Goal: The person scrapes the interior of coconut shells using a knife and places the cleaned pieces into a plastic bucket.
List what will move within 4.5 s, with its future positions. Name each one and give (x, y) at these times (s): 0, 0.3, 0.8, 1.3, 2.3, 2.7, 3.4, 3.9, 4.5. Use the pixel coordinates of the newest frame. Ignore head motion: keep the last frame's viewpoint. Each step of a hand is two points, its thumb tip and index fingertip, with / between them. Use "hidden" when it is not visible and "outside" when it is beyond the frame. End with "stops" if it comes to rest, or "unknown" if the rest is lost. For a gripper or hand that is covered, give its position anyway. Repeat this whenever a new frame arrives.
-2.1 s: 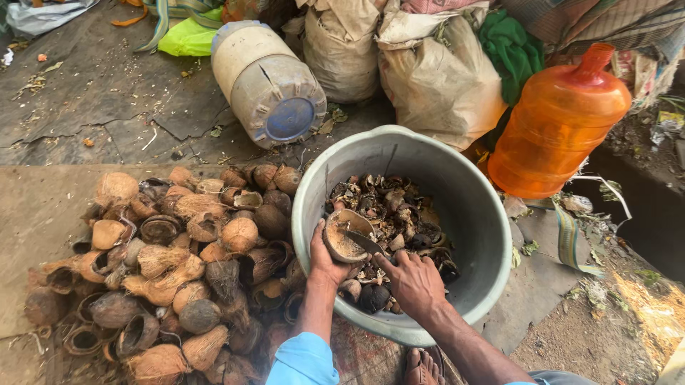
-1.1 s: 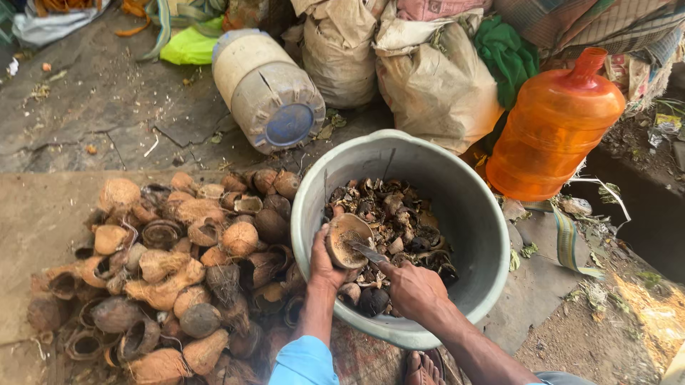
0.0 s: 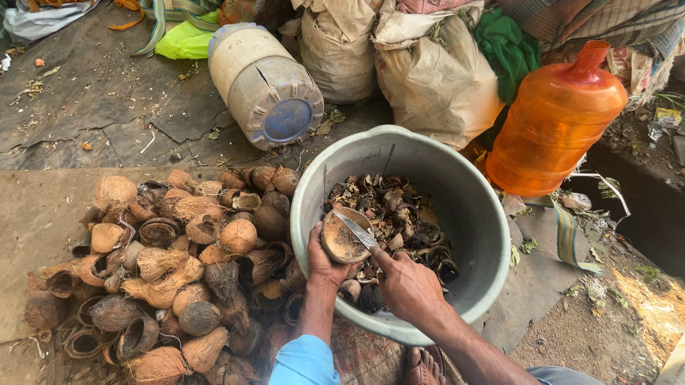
knife with dark handle: (362, 235) (371, 234) (380, 248) (374, 248) (349, 270) (368, 253) (372, 268) (352, 273) (375, 269)
left hand: (317, 224)/(339, 214) (330, 225)/(343, 219) (337, 225)/(346, 224) (328, 223)/(350, 214) (304, 224)/(326, 210) (342, 223)/(337, 216) (322, 226)/(334, 211) (309, 227)/(325, 216) (310, 224)/(334, 211)
right hand: (382, 279)/(374, 249) (405, 271)/(384, 246) (406, 270)/(386, 248) (398, 267)/(374, 245) (369, 304)/(359, 275) (389, 288)/(380, 260) (398, 301)/(382, 274) (365, 306)/(359, 271) (401, 301)/(385, 271)

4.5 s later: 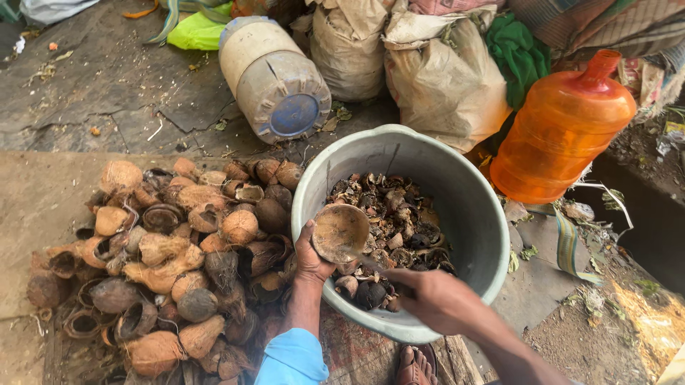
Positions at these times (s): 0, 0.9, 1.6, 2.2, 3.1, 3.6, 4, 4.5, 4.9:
knife with dark handle: (375, 268) (379, 261) (368, 260) (386, 272) (374, 268) (369, 268) (359, 269) (378, 267) (375, 271)
shallow half coconut shell: (340, 233) (357, 236) (347, 233) (361, 243) (348, 230) (347, 232) (338, 228) (347, 226) (349, 232)
left hand: (311, 221)/(335, 208) (339, 225)/(350, 213) (323, 222)/(336, 206) (337, 225)/(353, 216) (321, 215)/(338, 206) (320, 217)/(341, 205) (313, 215)/(331, 208) (313, 217)/(333, 207) (317, 215)/(341, 207)
right hand: (400, 301)/(384, 270) (411, 295)/(390, 274) (392, 294)/(379, 266) (432, 302)/(403, 278) (409, 299)/(386, 272) (411, 305)/(384, 275) (383, 299)/(369, 273) (421, 304)/(396, 276) (422, 306)/(395, 277)

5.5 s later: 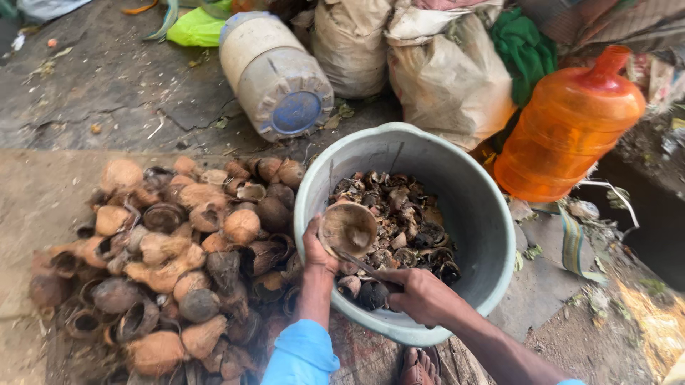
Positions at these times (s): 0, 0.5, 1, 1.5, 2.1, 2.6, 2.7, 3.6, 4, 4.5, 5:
knife with dark handle: (362, 265) (362, 266) (359, 275) (359, 253) (356, 254) (408, 248) (399, 243) (356, 294) (352, 285) (358, 287) (356, 277)
shallow half coconut shell: (348, 229) (351, 228) (348, 226) (350, 228) (352, 229) (361, 220) (345, 226) (350, 242) (350, 239) (350, 235) (356, 238)
left hand: (321, 215)/(343, 205) (317, 213)/(340, 206) (323, 215)/(340, 206) (324, 213)/(347, 204) (328, 213)/(342, 203) (385, 231)/(355, 205) (343, 219)/(334, 208) (318, 229)/(342, 220) (324, 225)/(342, 218) (320, 221)/(341, 212) (327, 223)/(340, 218)
right hand: (394, 303)/(376, 273) (394, 305)/(375, 276) (378, 294)/(366, 267) (386, 294)/(370, 261) (370, 289)/(362, 253) (433, 273)/(417, 255) (430, 275)/(422, 257) (374, 329)/(379, 312) (371, 317)/(368, 315) (379, 319)/(377, 309) (368, 302)/(365, 299)

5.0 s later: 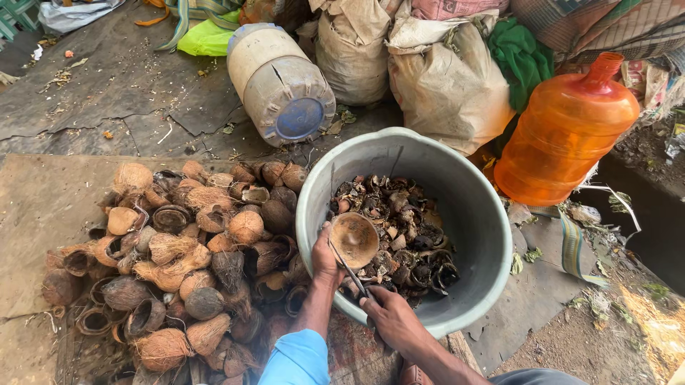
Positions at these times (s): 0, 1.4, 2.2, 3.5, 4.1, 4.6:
knife with dark handle: (352, 276) (361, 253) (364, 288) (358, 286) (366, 289) (366, 280)
right hand: (363, 300)/(361, 298) (386, 284)/(384, 270) (394, 323)/(386, 290) (372, 313)/(373, 290) (384, 317)/(380, 292) (382, 305)/(384, 282)

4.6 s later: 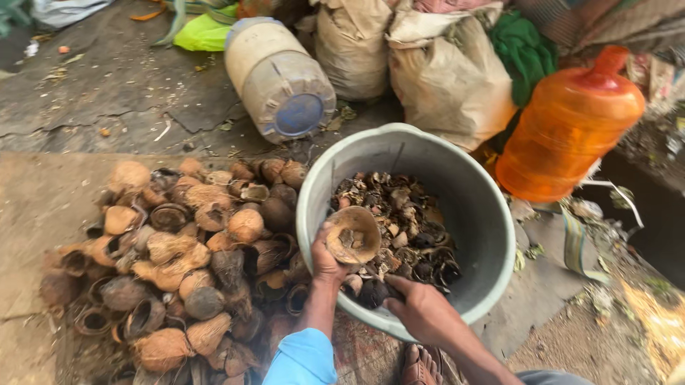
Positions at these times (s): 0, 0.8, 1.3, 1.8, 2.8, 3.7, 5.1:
knife with dark handle: (371, 277) (382, 286) (381, 278) (377, 276) (415, 254) (389, 258) (324, 288)
shallow half coconut shell: (352, 235) (357, 236) (360, 233) (356, 234) (333, 231) hidden hidden
deep fibrous coconut shell cup: (298, 301) (298, 301) (298, 301) (298, 301) (298, 301) (298, 301) (299, 282)
left hand: (326, 224)/(344, 213) (339, 230)/(342, 211) (343, 229)/(344, 211) (346, 232)/(345, 215) (301, 222)/(317, 208) outside (310, 292)/(308, 289)
right hand: (389, 303)/(389, 279) (397, 311)/(391, 287) (396, 304)/(395, 289) (392, 297)/(390, 278) (444, 288)/(433, 262) (401, 276)/(404, 255) (355, 322)/(357, 302)

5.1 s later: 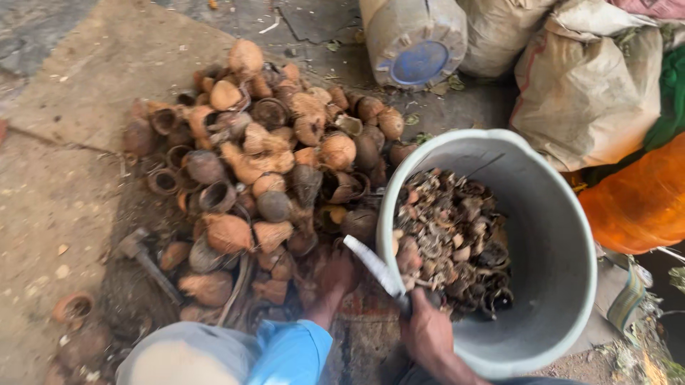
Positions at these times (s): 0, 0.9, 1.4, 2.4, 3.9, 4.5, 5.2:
knife with dark handle: (380, 272) (500, 256) (481, 253) (427, 334) (453, 348) (437, 336) (448, 321)
deep fibrous coconut shell cup: (342, 251) (429, 283) (421, 302) (387, 272) (419, 283) (411, 277) (408, 249)
left hand: (352, 265)/(348, 260) (426, 314)/(427, 297) (405, 273)/(435, 283) (380, 256)/(390, 246) (415, 258)/(425, 250) (403, 244)/(411, 244) (407, 232)/(402, 224)
right hand: (402, 316)/(411, 298) (452, 283)/(454, 272) (449, 295)/(461, 300) (452, 384)/(451, 345) outside/(467, 357) (470, 371)/(455, 345) (461, 364)/(452, 342)

